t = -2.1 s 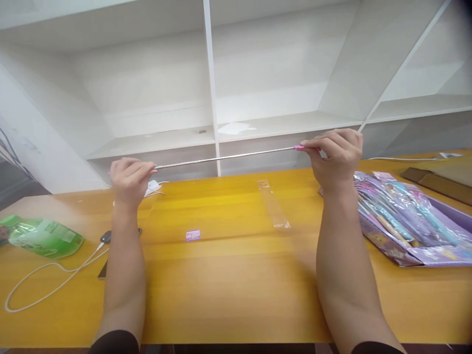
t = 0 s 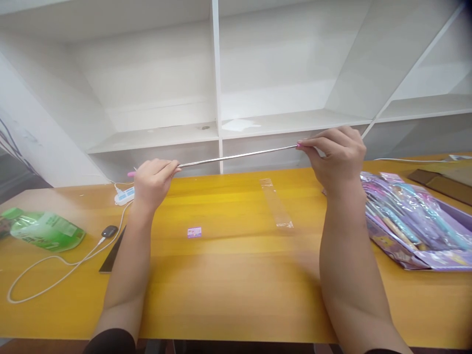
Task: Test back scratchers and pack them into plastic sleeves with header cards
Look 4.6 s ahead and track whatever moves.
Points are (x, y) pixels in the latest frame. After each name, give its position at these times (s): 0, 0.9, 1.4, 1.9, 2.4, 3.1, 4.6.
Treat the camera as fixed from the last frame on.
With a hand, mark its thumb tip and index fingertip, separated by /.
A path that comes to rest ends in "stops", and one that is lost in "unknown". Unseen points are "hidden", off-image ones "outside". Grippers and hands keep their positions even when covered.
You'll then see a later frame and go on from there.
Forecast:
pink telescopic back scratcher: (225, 157) (215, 169) (211, 172) (217, 183) (217, 183) (217, 183) (216, 157)
left hand: (177, 168)/(180, 168) (196, 175)/(198, 176) (197, 176)/(200, 177) (215, 184)/(215, 185) (217, 184)/(216, 185) (217, 184)/(217, 185) (167, 165)/(164, 166)
right hand: (302, 143)/(298, 149) (267, 153)/(266, 162) (259, 156)/(261, 166) (231, 176)/(232, 186) (230, 176)/(232, 186) (231, 176)/(233, 185) (285, 147)/(287, 151)

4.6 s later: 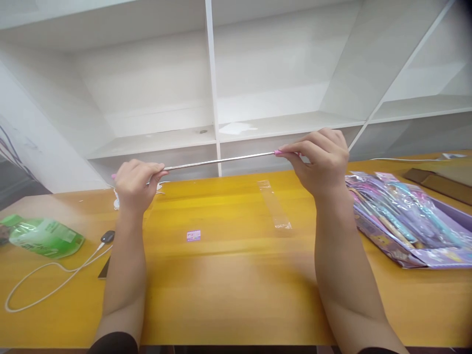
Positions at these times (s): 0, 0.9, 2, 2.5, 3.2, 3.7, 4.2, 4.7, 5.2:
pink telescopic back scratcher: (212, 161) (218, 157) (234, 144) (234, 146) (227, 152) (203, 158) (200, 170) (205, 171) (202, 184)
left hand: (165, 170)/(162, 170) (147, 169)/(142, 169) (141, 159)/(123, 163) (141, 164)/(120, 169) (163, 166)/(148, 173) (167, 167)/(154, 174) (188, 172)/(175, 180) (194, 175)/(180, 183) (211, 184)/(198, 189)
right hand: (279, 150)/(282, 154) (308, 143)/(314, 146) (356, 133)/(356, 131) (353, 134)/(356, 132) (332, 135)/(327, 132) (286, 143)/(280, 144) (258, 159)/(250, 161) (263, 157)/(256, 159) (228, 184)/(218, 189)

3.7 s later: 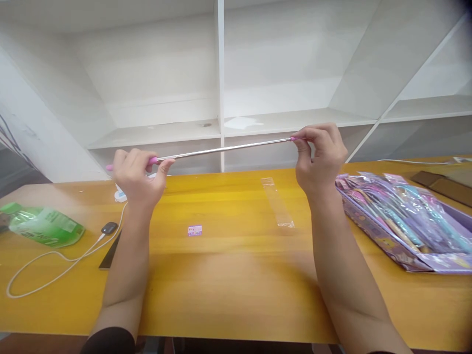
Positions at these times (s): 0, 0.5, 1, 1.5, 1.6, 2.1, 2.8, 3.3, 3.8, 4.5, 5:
pink telescopic back scratcher: (210, 151) (206, 163) (212, 165) (209, 178) (210, 177) (303, 166) (284, 186) (239, 172) (235, 167) (232, 180) (229, 181)
clear plastic sleeve: (277, 203) (277, 203) (277, 203) (277, 203) (277, 203) (277, 203) (263, 181) (189, 151) (166, 150) (174, 147) (164, 138)
left hand: (172, 159)/(157, 166) (194, 165)/(179, 173) (200, 169)/(185, 177) (218, 178)/(203, 184) (218, 178)/(203, 183) (228, 187)/(222, 177) (242, 205)/(237, 203) (225, 178)/(222, 177) (207, 166)/(204, 166) (217, 172)/(215, 171) (218, 173)/(215, 172)
right hand: (299, 138)/(292, 139) (268, 154)/(260, 156) (275, 152)/(267, 154) (236, 179)/(225, 184) (236, 178)/(225, 182) (289, 143)/(288, 136) (258, 183)/(266, 182) (236, 177)/(228, 170) (235, 175)/(227, 167) (230, 187)/(233, 160) (229, 190)/(232, 167)

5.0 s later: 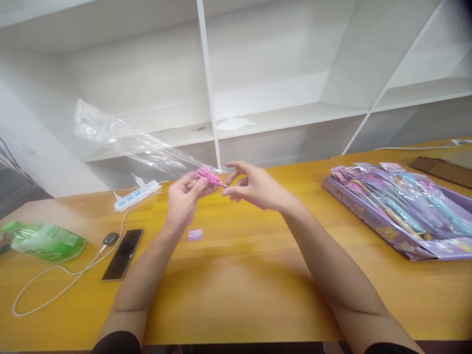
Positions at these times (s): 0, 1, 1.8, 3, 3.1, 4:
pink telescopic back scratcher: (221, 184) (199, 173) (203, 169) (170, 177) (167, 179) (163, 178)
clear plastic sleeve: (147, 149) (130, 163) (146, 165) (158, 176) stops
left hand: (208, 177)/(206, 175) (169, 162)/(182, 165) (183, 166)/(187, 169) (201, 173)/(207, 173) stops
right hand: (221, 192)/(224, 169) (226, 181)/(236, 181) (231, 172)/(239, 174) (220, 179)/(222, 181) (219, 180)/(218, 183) (224, 184)/(221, 166)

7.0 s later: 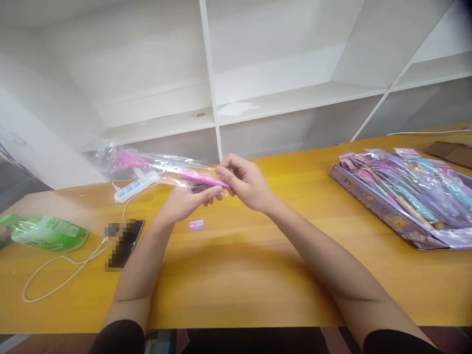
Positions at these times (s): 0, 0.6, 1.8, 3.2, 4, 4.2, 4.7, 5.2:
pink telescopic back scratcher: (173, 171) (184, 138) (231, 165) (207, 215) (209, 218) (204, 219) (208, 225) (208, 221)
clear plastic sleeve: (164, 168) (164, 109) (231, 152) (205, 208) (206, 212) (203, 213) (208, 217) (207, 213)
small purple header card: (196, 225) (196, 225) (196, 225) (196, 225) (196, 225) (196, 225) (196, 225) (209, 203)
left hand: (222, 188)/(220, 191) (222, 188)/(223, 194) (231, 208)/(226, 218) (193, 181)/(204, 172) (191, 170)/(190, 174) (196, 168)/(194, 172) (202, 169)/(197, 172) (196, 172)/(207, 182)
right hand: (216, 171)/(225, 180) (221, 172)/(225, 185) (226, 158)/(224, 169) (206, 228)/(204, 227) (209, 238)/(205, 231) (209, 223)/(205, 231) (194, 229)/(199, 226) unknown

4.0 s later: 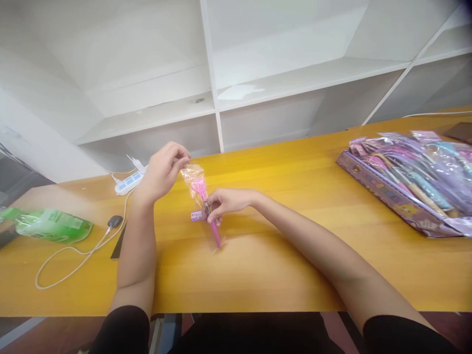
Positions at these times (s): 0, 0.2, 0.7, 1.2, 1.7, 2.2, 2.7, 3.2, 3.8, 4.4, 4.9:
pink telescopic back scratcher: (208, 209) (203, 211) (207, 216) (206, 213) (208, 216) (213, 215) (214, 216) (216, 217) (216, 221) (224, 214) (230, 218)
clear plastic sleeve: (205, 203) (202, 204) (206, 208) (206, 205) (207, 206) (212, 207) (213, 208) (215, 208) (215, 212) (219, 208) (226, 212)
small purple header card: (197, 216) (197, 216) (197, 216) (209, 192) (243, 123) (219, 157) (208, 165) (206, 173) (203, 180) (206, 191) (217, 197)
left hand: (187, 159)/(187, 164) (193, 158)/(192, 162) (199, 158)/(194, 161) (193, 162)/(205, 172) (195, 165)/(209, 166) (200, 169)/(205, 164) (178, 154)/(202, 165) (168, 155)/(205, 165) (169, 162)/(208, 169) (169, 163)/(206, 164) (190, 173)/(210, 156)
right hand: (208, 229)/(205, 222) (208, 214)/(204, 222) (195, 220)/(199, 216) unknown

